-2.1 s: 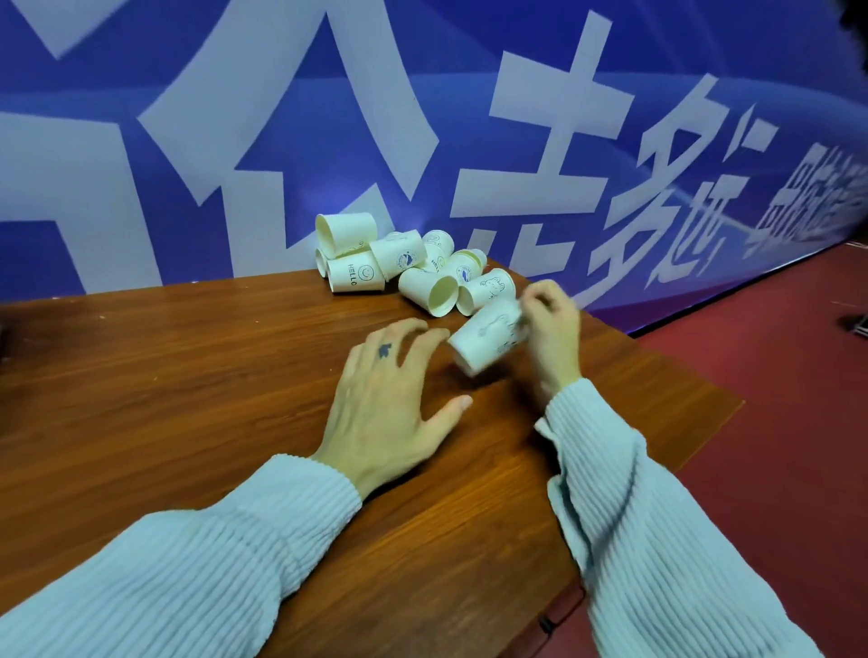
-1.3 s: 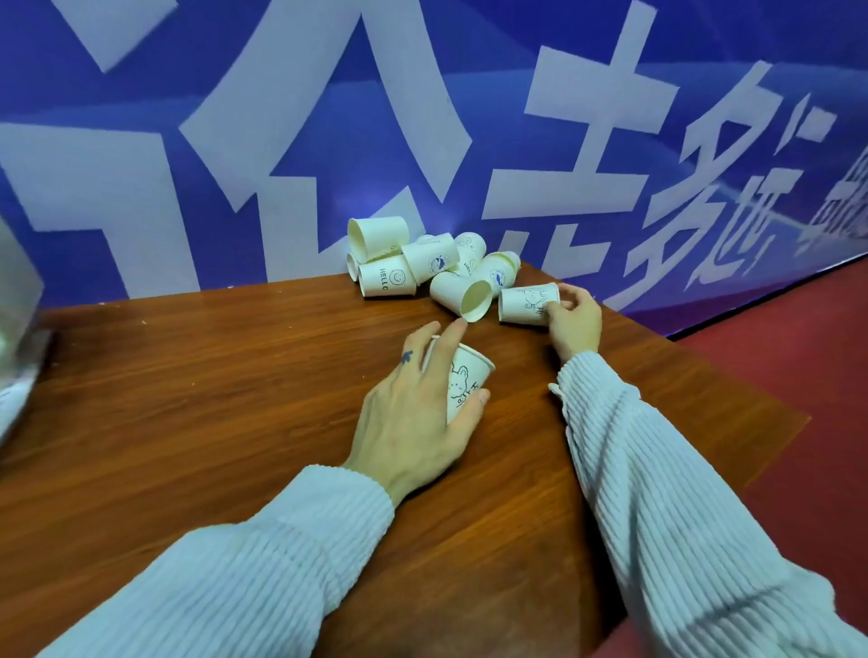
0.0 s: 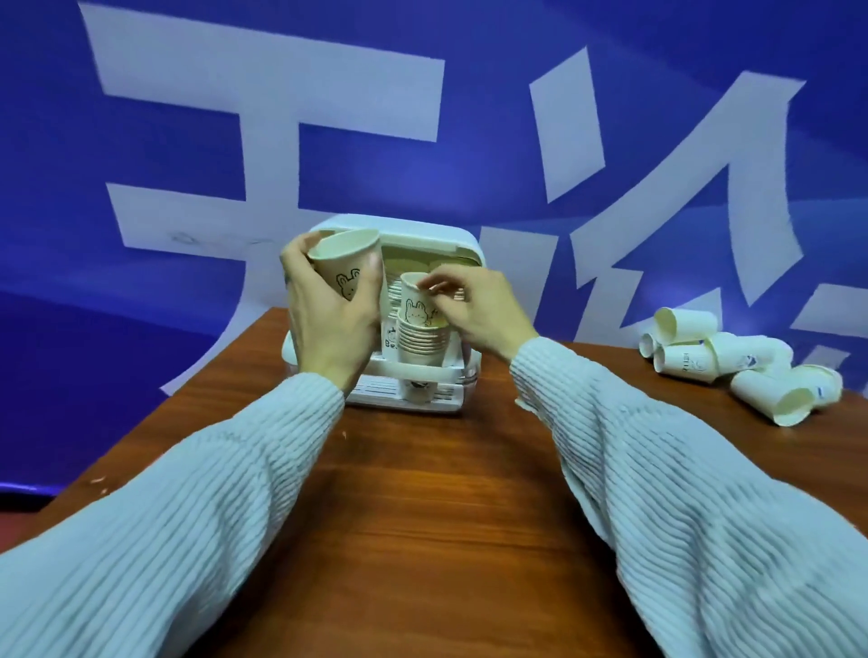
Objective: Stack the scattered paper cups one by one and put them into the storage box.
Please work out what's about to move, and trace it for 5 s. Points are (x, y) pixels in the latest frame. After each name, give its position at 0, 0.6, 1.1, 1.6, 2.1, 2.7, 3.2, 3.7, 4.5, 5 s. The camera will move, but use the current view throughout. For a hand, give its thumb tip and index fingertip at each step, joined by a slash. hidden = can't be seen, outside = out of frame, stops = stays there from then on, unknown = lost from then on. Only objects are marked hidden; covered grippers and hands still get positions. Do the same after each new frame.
white paper cup with rabbit drawing: (349, 266) (437, 295) (426, 310) hidden hidden hidden hidden hidden hidden hidden
white paper cup with blue logo: (686, 324) (686, 324) (686, 324) (686, 324) (686, 324) (687, 322) (736, 338) (638, 315) (369, 237) (420, 302)
white paper cup with blue logo: (772, 396) (772, 396) (772, 396) (772, 396) (772, 396) (768, 393) (763, 398) (688, 361) (419, 312) hidden
left hand: (376, 254)/(322, 239) (464, 303)/(430, 286) (536, 337)/(516, 314) (732, 424)/(711, 401) (705, 371)/(685, 354) (727, 362)/(734, 330) (739, 359)/(728, 321) (657, 326)/(629, 281) (373, 223)/(341, 191) (454, 309)/(449, 284)
right hand: (433, 296)/(421, 288) (477, 318)/(465, 315) (560, 355)/(551, 351) (760, 393)/(751, 383) (741, 404)/(745, 392) (777, 398)/(773, 387) (796, 394)/(790, 384) (729, 355)/(723, 343) (434, 316)/(410, 313) (514, 309)/(503, 302)

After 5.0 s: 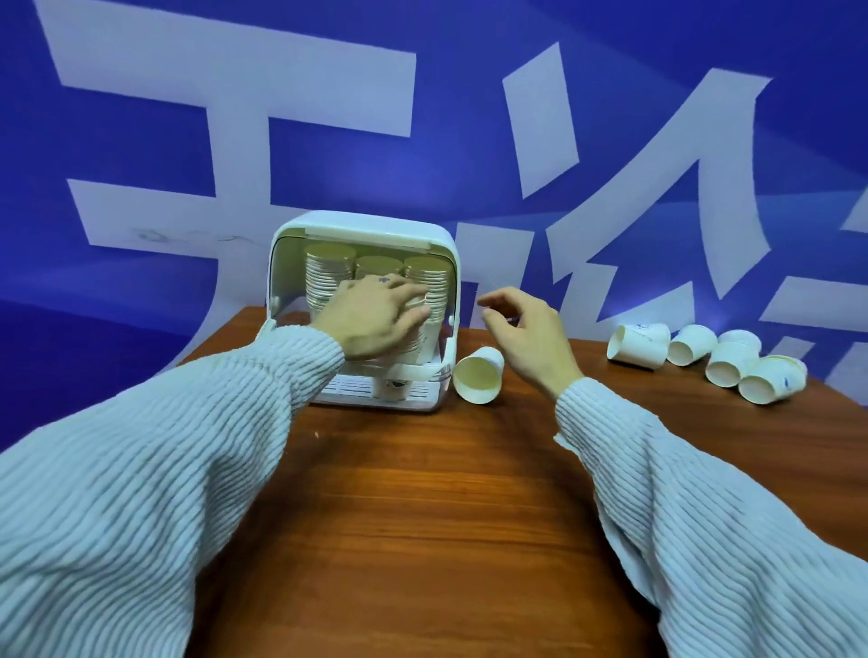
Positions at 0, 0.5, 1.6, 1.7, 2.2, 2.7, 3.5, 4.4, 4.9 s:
white paper cup with HELLO smiley: (479, 374) (496, 366) (608, 389) (608, 389) (608, 396) (583, 363) (331, 256) (415, 293) (405, 294)
white paper cup with blue logo: (637, 347) (637, 347) (644, 343) (645, 342) (654, 349) (631, 354) (395, 298) hidden hidden
left hand: (429, 308)/(425, 283) (478, 335)/(480, 305) (621, 417)/(595, 343) (621, 417)/(595, 343) (621, 426)/(596, 347) (606, 380)/(565, 322) (365, 263)/(306, 224) (452, 286)/(423, 276) (664, 376)/(639, 367)
right hand: (488, 307)/(478, 300) (512, 349)/(507, 346) (596, 368)/(610, 352) (596, 367)/(617, 357) (608, 370)/(634, 362) (665, 364)/(651, 352) (420, 294)/(410, 294) (508, 313)/(506, 311) (672, 370)/(668, 363)

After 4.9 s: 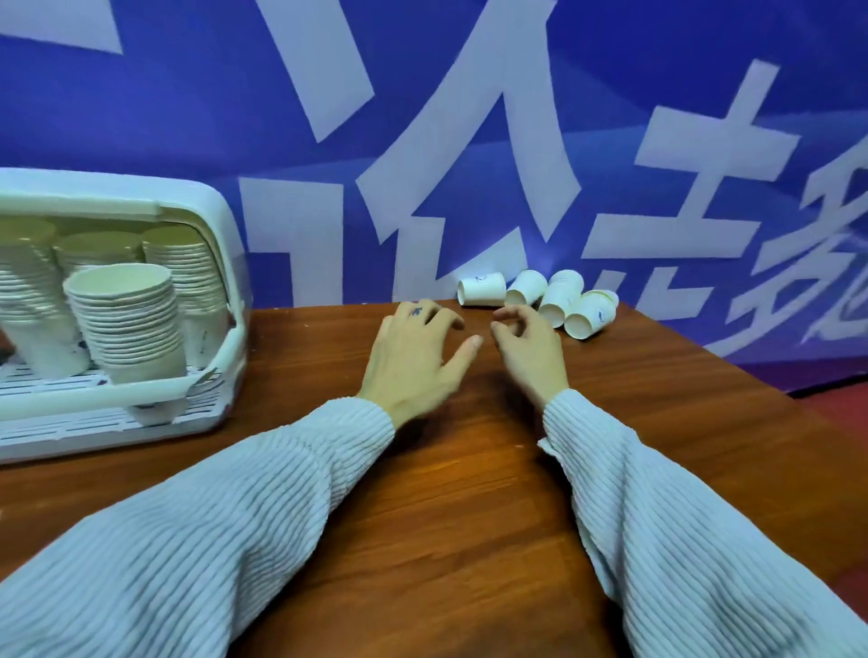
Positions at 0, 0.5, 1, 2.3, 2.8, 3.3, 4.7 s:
white paper cup with blue whale logo: (590, 315) (597, 315) (582, 325) hidden hidden (509, 358) outside
white paper cup with blue whale logo: (606, 296) (606, 296) (606, 296) hidden hidden (594, 332) (106, 280)
left hand: (475, 336)/(458, 328) (551, 375)/(540, 358) (547, 372)/(535, 353) unknown
right hand: (495, 325)/(491, 317) (601, 304)/(626, 292) (602, 315)/(599, 324) unknown

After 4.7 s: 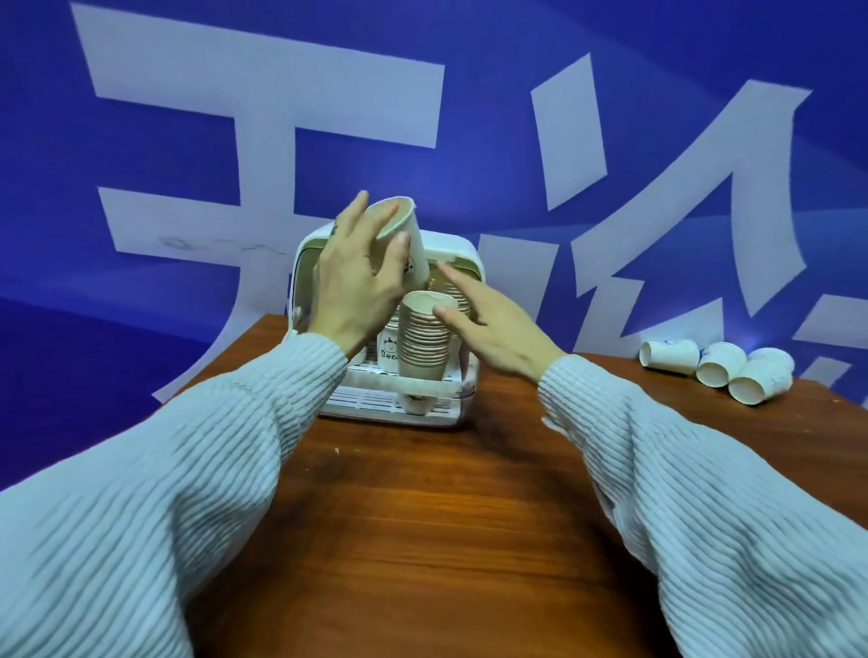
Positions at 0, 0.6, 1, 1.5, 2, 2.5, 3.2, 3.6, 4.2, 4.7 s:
white paper cup with blue whale logo: (397, 244) (439, 259) (429, 304) (421, 298) (421, 298) (421, 298) (421, 298) (421, 298) (421, 298) hidden
white paper cup with blue print: (670, 355) (670, 355) (670, 355) (670, 355) (670, 355) (679, 354) (683, 367) (675, 376) (645, 357) (454, 233)
white paper cup with HELLO smiley: (759, 381) (759, 381) (759, 381) (759, 381) (759, 381) (756, 380) (757, 394) (758, 408) (724, 386) (543, 258)
left hand: (399, 236)/(399, 203) (451, 254)/(453, 232) (459, 328)/(443, 290) (611, 385)/(604, 345) (705, 407)/(692, 379) (700, 370)/(683, 343) (692, 383)/(676, 352) (686, 391)/(665, 356) (665, 380)/(637, 329) (480, 257)/(414, 180)
right hand: (437, 305)/(438, 263) (492, 320)/(497, 282) (496, 347)/(502, 315) (604, 383)/(604, 352) (741, 394)/(749, 378) (762, 366)/(787, 357) (783, 373)/(782, 395) (790, 396)/(791, 411) (763, 378)/(753, 383) (580, 255)/(569, 246)

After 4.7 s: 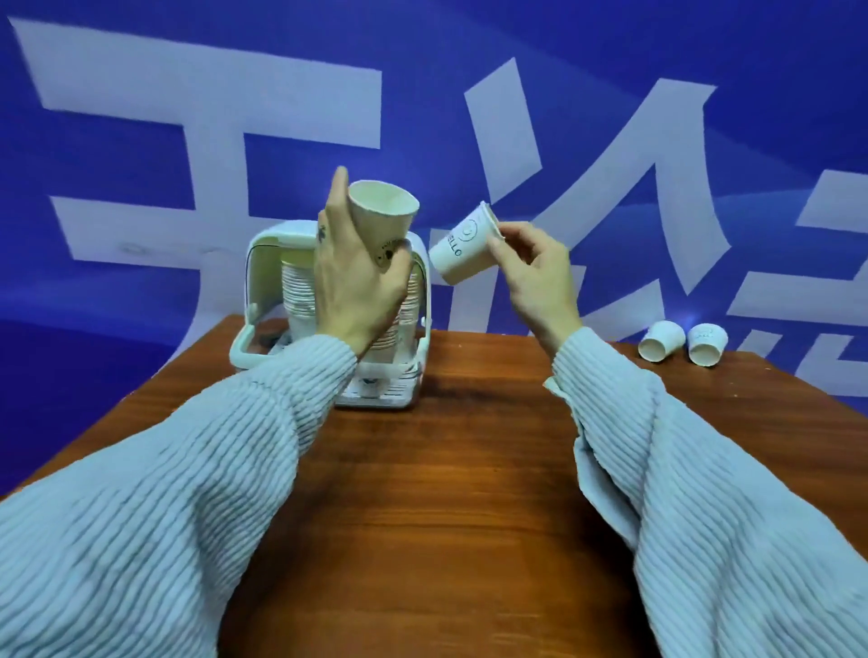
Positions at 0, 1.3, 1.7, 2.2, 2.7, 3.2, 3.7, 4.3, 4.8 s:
white paper cup with blue print: (380, 224) (372, 286) (372, 281) (372, 281) hidden hidden hidden hidden hidden
white paper cup with HELLO smiley: (707, 343) (707, 343) (707, 343) (707, 343) (707, 343) (707, 343) (701, 339) (681, 340) (684, 340)
left hand: (403, 245)/(337, 177) (387, 287)/(367, 270) (386, 304)/(363, 252) (548, 359)/(546, 343) (648, 380)/(638, 363) (679, 373)/(653, 337) (678, 370)/(668, 328) (679, 357)/(664, 326) (671, 350)/(649, 333)
right hand: (495, 239)/(486, 232) (401, 296)/(399, 284) (411, 320)/(405, 290) (558, 359)/(553, 336) (667, 381)/(665, 359) (715, 364)/(727, 345) (686, 355)/(698, 343) (684, 345)/(703, 331) (684, 346)/(696, 337)

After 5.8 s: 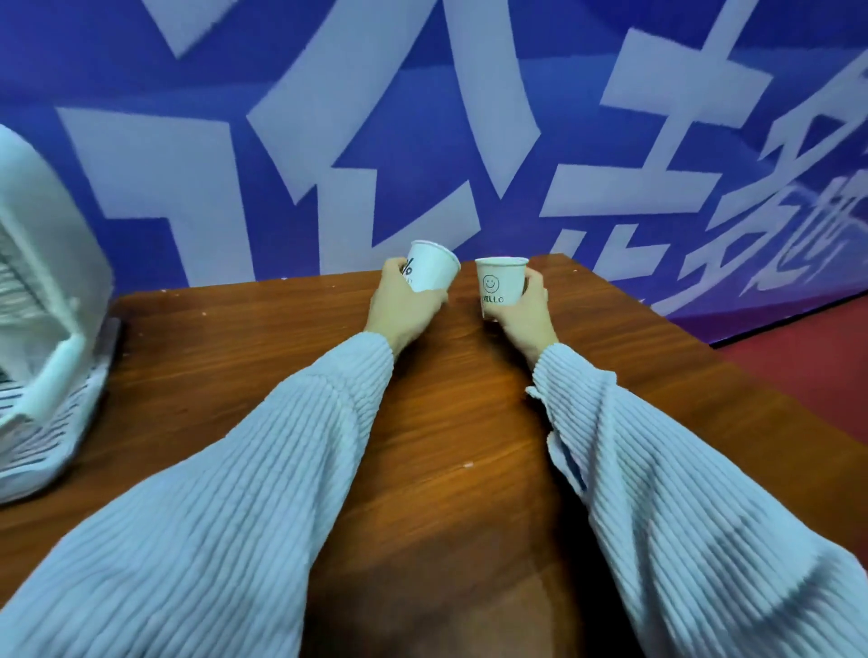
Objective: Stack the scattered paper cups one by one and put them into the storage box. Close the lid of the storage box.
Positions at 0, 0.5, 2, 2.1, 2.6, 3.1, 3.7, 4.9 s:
white paper cup with dark lettering: (430, 269) (237, 228) outside hidden hidden hidden hidden hidden
white paper cup with HELLO smiley: (500, 285) (342, 259) hidden hidden hidden hidden hidden hidden
left hand: (446, 301)/(415, 269) (257, 230)/(200, 214) outside outside outside outside outside outside
right hand: (482, 314)/(511, 274) (321, 284)/(385, 204) outside outside outside outside outside outside

